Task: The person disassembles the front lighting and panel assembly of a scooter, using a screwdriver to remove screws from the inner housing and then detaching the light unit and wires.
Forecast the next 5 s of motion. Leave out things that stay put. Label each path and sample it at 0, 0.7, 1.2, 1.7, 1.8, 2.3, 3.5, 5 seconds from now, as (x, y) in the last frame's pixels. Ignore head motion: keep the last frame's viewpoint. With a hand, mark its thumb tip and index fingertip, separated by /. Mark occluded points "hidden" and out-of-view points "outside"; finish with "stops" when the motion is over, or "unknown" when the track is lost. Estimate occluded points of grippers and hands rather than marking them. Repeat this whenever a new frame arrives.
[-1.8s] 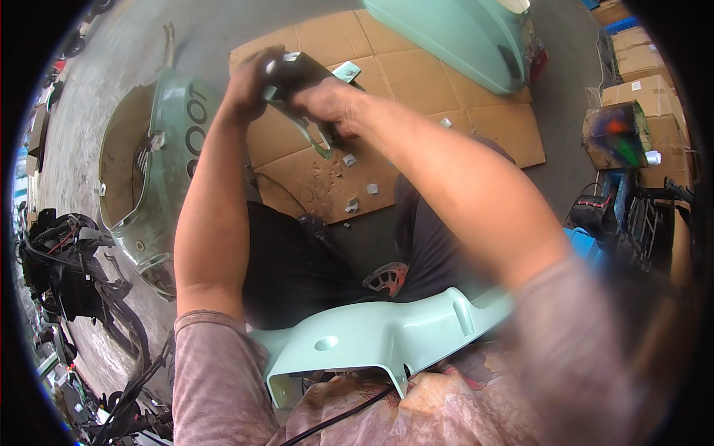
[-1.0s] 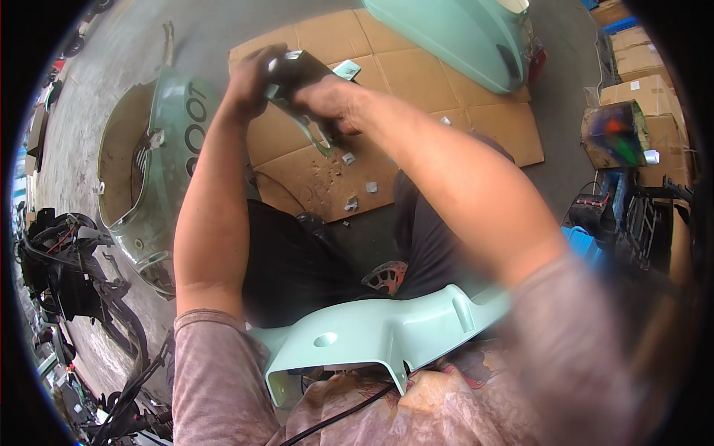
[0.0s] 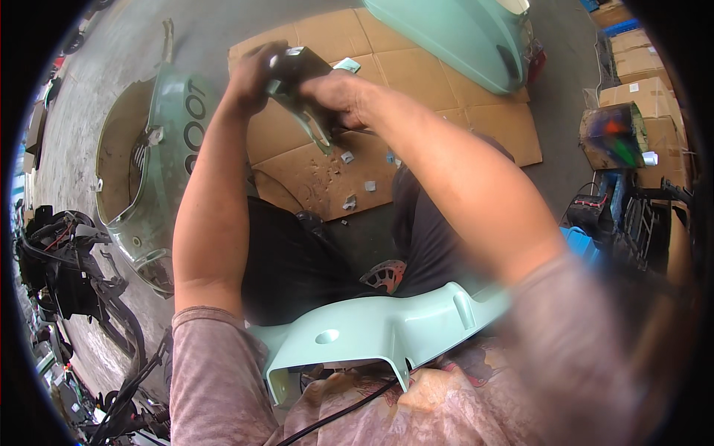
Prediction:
mint-green scooter headlight housing with dark interior and wires: (306, 91) (311, 91) (313, 89) (306, 88) (305, 88) (293, 103) (291, 101) (291, 96)
left hand: (278, 74)/(285, 43) (287, 62)/(298, 45) (295, 56)/(304, 42) (287, 43)/(290, 47) (287, 45)/(288, 46) (269, 85)/(285, 66) (269, 61)/(272, 51) (283, 66)/(268, 46)
right hand: (296, 94)/(300, 102) (308, 54)/(301, 64) (320, 50)/(316, 58) (335, 44)/(323, 57) (325, 41)/(317, 54) (301, 70)/(300, 65) (302, 62)/(297, 59) (311, 67)/(306, 70)

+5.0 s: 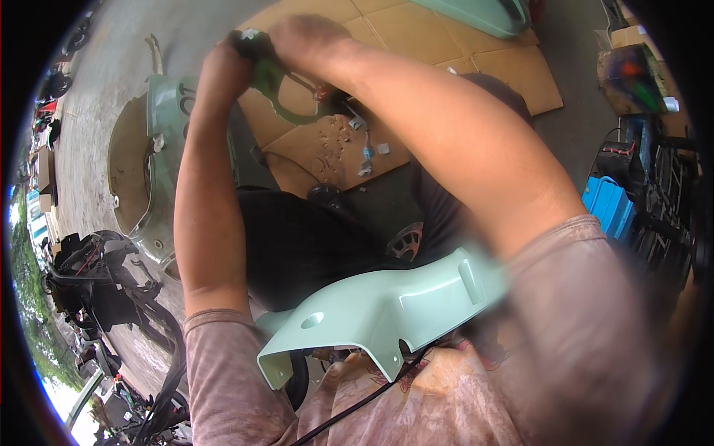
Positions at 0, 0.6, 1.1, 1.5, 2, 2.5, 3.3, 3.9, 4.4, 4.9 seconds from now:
mint-green scooter headlight housing with dark interior and wires: (274, 76) (284, 62) (290, 64) (298, 54) (315, 67) (338, 37) (288, 60) (300, 61) (307, 51) (302, 52)
left hand: (259, 49)/(240, 35) (229, 57)/(241, 55) (246, 43)/(255, 40) (267, 34)/(275, 32) (320, 23)/(297, 17) (333, 5)/outside (248, 37)/(260, 29) (235, 48)/(245, 35) (262, 35)/(264, 27) (267, 14)/(269, 26)
right hand: (285, 43)/(283, 48) (238, 82)/(250, 71) (240, 75)/(249, 70) (256, 43)/(261, 54) (305, 57)/(295, 48) (311, 30)/(302, 23) outside (461, 96)/(464, 100) (469, 49)/(466, 48) (294, 34)/(289, 25)

